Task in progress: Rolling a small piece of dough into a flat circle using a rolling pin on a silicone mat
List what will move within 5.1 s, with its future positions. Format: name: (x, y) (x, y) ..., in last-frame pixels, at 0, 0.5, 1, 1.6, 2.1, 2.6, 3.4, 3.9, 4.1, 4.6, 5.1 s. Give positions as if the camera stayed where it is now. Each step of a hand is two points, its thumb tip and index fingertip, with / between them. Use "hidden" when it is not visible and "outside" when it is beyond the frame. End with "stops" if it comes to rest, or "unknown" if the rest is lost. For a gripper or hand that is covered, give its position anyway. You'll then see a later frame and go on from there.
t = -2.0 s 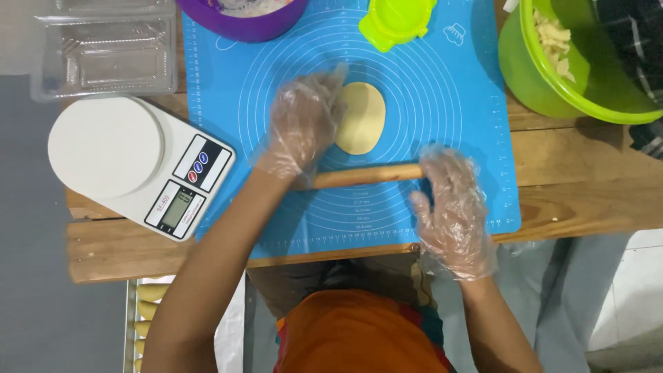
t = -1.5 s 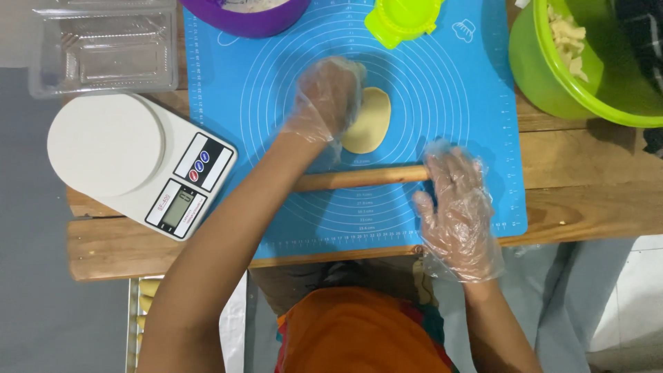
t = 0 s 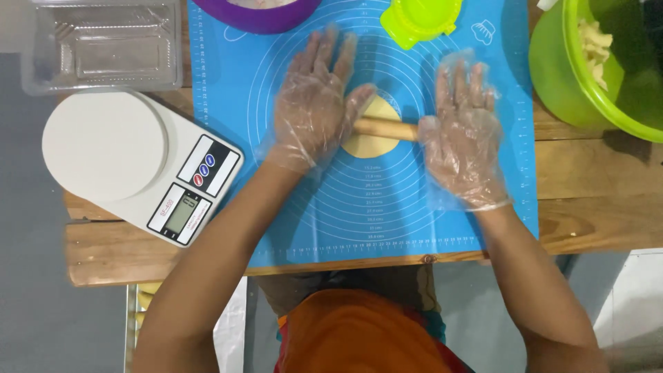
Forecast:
wooden rolling pin: (385, 128) (395, 97) (393, 94) (392, 111) (393, 92) (394, 101) (386, 135) (386, 160) (388, 177) (381, 195) (381, 191)
flat piece of yellow dough: (370, 126) (369, 123) (368, 124) (369, 128) (368, 124) (369, 123) (370, 122) (368, 126) (370, 129) (371, 126) (388, 136)
left hand: (374, 86)/(352, 32) (393, 30)/outside (387, 22)/outside (386, 74)/(368, 17) (365, 95)/(356, 49) (367, 94)/(350, 74) (367, 140)/(338, 92) (365, 197)/(342, 146) (372, 195)/(351, 162) (362, 79)/(374, 74) (394, 105)/(392, 107)
right hand: (428, 114)/(447, 66) (443, 46)/outside (447, 41)/outside (429, 78)/(458, 34) (444, 35)/outside (444, 34)/(461, 3) (438, 107)/(448, 66) (428, 154)/(449, 118) (423, 177)/(449, 139) (430, 209)/(453, 170) (424, 204)/(447, 166)

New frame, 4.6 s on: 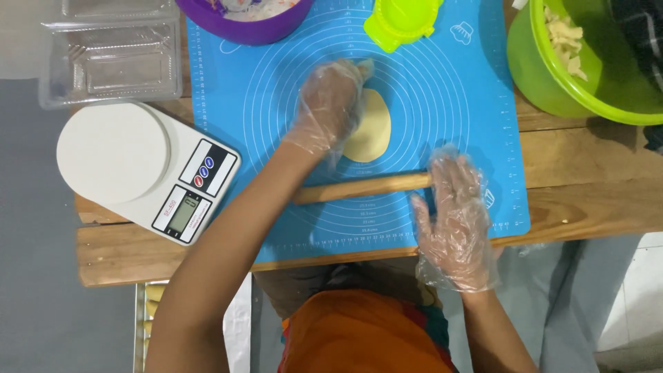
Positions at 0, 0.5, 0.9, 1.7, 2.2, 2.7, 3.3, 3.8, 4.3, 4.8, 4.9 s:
wooden rolling pin: (369, 186) (370, 183) (369, 184) (369, 181) (368, 151) (365, 123) (366, 146) (365, 168) (370, 130) (365, 171) (365, 178)
flat piece of yellow dough: (360, 125) (375, 132) (368, 121) (367, 119) (364, 120) (364, 123) (364, 124) (362, 126) (366, 116) (360, 124) (360, 127)
left hand: (349, 81)/(360, 76) (378, 103)/(376, 105) (338, 105)/(329, 103) unknown
right hand: (416, 198)/(435, 159) (411, 194)/(430, 156) (412, 195)/(431, 156) (409, 192)/(427, 153) (420, 144)/(411, 145) (400, 88)/(404, 52) (400, 127)/(405, 91) (402, 168)/(414, 123) (404, 90)/(410, 54) (400, 173)/(407, 128) (394, 188)/(405, 145)

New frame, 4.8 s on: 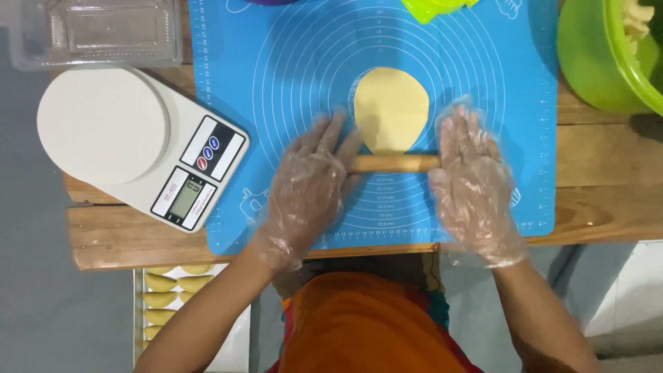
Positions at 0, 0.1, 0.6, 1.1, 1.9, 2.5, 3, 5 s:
wooden rolling pin: (392, 164) (391, 172) (389, 93) (405, 119) (438, 163) (407, 118) (402, 164) (386, 114)
left hand: (365, 167)/(357, 120) (358, 171)/(360, 143) (358, 97)/(350, 97) (393, 170)/(366, 114) (385, 213)/(410, 183) (366, 120)/(375, 80) (339, 175)/(349, 156) (360, 62)/(357, 18)
right hand: (432, 169)/(445, 118) (421, 184)/(439, 137) (428, 84)/(432, 64) (449, 73)/(455, 27) (482, 137)/(475, 108) (459, 113)/(471, 64) (439, 178)/(464, 131) (430, 125)/(421, 112)

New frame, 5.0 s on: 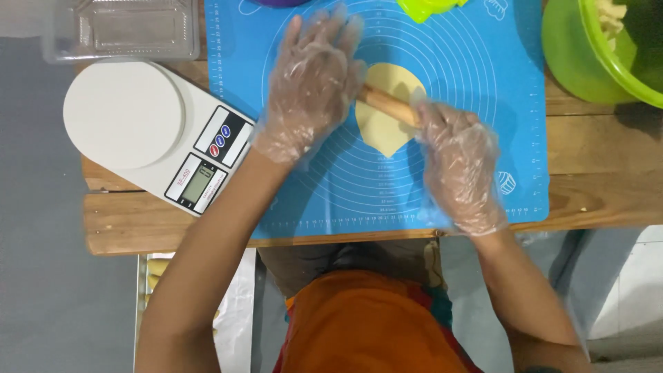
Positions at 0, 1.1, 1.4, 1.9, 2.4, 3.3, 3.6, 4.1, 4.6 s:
wooden rolling pin: (385, 104) (347, 130) (393, 145) (402, 93) (406, 83) (403, 119) (404, 86) (406, 57) (403, 93)
left hand: (361, 55)/(358, 16) (327, 66)/(315, 17) (364, 132)/(356, 85) (389, 40)/outside (388, 18)/outside (389, 132)/(367, 76) (395, 47)/(366, 2) outside (386, 84)/(368, 33)
right hand: (427, 113)/(418, 99) (357, 170)/(371, 133) (433, 160)/(418, 130) (444, 42)/outside (465, 16)/outside (443, 108)/(451, 59) (436, 43)/outside outside (438, 68)/(467, 10)

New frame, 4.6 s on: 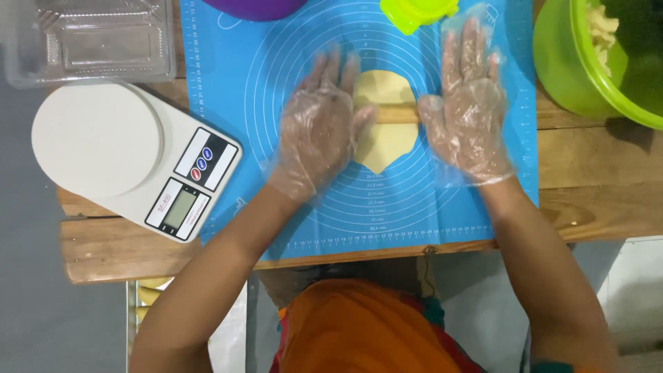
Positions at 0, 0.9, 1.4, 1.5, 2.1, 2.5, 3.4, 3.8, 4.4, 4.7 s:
wooden rolling pin: (392, 114) (391, 80) (392, 106) (394, 105) (400, 77) (396, 65) (397, 75) (398, 105) (399, 91) (393, 123)
left hand: (373, 104)/(353, 53) (380, 33)/outside (368, 103)/(354, 43) (369, 103)/(352, 42) (383, 39)/(357, 1) (392, 21)/outside (379, 55)/(350, 9) (365, 124)/(360, 62) (394, 73)/(383, 75) (389, 68)/(390, 74)
right hand: (427, 89)/(457, 30) (429, 51)/outside (418, 112)/(434, 44) (418, 107)/(435, 41) (422, 62)/outside (426, 30)/outside (431, 51)/outside (427, 108)/(446, 42) (423, 78)/(454, 7) (422, 140)/(425, 89)

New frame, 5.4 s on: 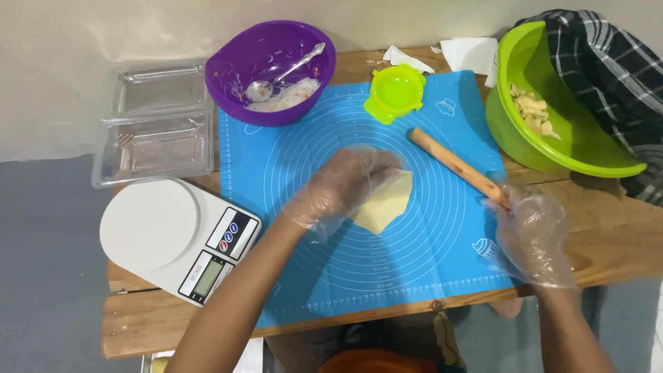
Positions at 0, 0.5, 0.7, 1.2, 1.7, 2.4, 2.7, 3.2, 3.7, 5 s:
wooden rolling pin: (468, 175) (474, 184) (474, 184) (470, 186) (425, 180) (385, 177) (386, 160) (386, 165) (385, 181) (385, 168)
flat piece of yellow dough: (382, 200) (403, 201) (393, 196) (381, 191) (380, 192) (381, 188) (380, 188) (379, 187) (381, 195) (380, 188)
left hand: (395, 172)/(399, 173) (407, 178)/(416, 173) (365, 183)/(368, 169) (373, 219)/(365, 196) (356, 201)/(341, 156) (370, 159)/(351, 119) (372, 125)/(354, 91) (369, 133)/(348, 98) (368, 160)/(347, 124) (360, 148)/(351, 117)
right hand: (488, 201)/(505, 186) (408, 216)/(417, 191) (419, 197)/(422, 186) (450, 190)/(467, 167) (447, 203)/(449, 190) (409, 148)/(423, 108) (412, 112)/(430, 69) (419, 119)/(430, 86) (416, 148)/(425, 116) (418, 117)/(428, 91)

